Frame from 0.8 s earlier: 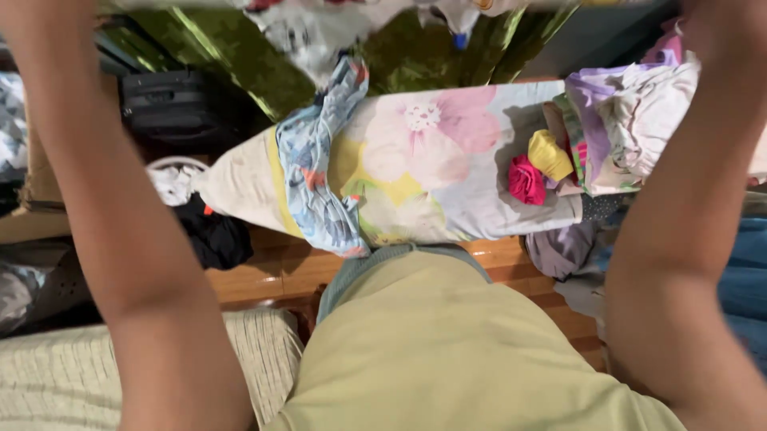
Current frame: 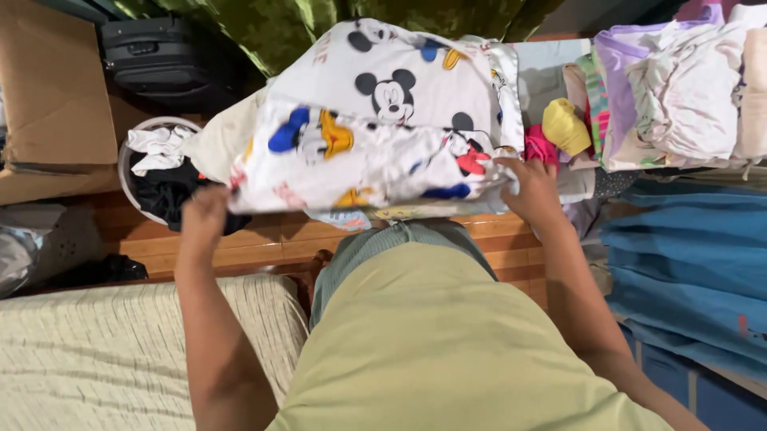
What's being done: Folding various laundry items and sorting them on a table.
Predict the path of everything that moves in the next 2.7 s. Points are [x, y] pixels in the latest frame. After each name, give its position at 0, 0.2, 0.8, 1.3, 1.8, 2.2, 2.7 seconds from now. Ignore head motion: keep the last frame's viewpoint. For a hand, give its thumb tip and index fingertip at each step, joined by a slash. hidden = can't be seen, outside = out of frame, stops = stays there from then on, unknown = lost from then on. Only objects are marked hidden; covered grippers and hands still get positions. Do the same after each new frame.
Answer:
white Mickey Mouse print pajama shirt: [378, 126] [381, 127] [377, 129] [385, 142] [402, 127] [396, 123] [379, 134]
left hand: [221, 191]/[228, 192] [251, 185]/[245, 179] [245, 132]/[242, 130] [404, 47]/[411, 40] [439, 64]/[442, 63] [404, 22]/[405, 30] [304, 42]/[284, 62]
right hand: [503, 185]/[499, 160] [493, 179]/[496, 144] [492, 158]/[493, 142] [465, 28]/[484, 33] [467, 4]/outside [479, 26]/[477, 18] [425, 49]/[450, 57]

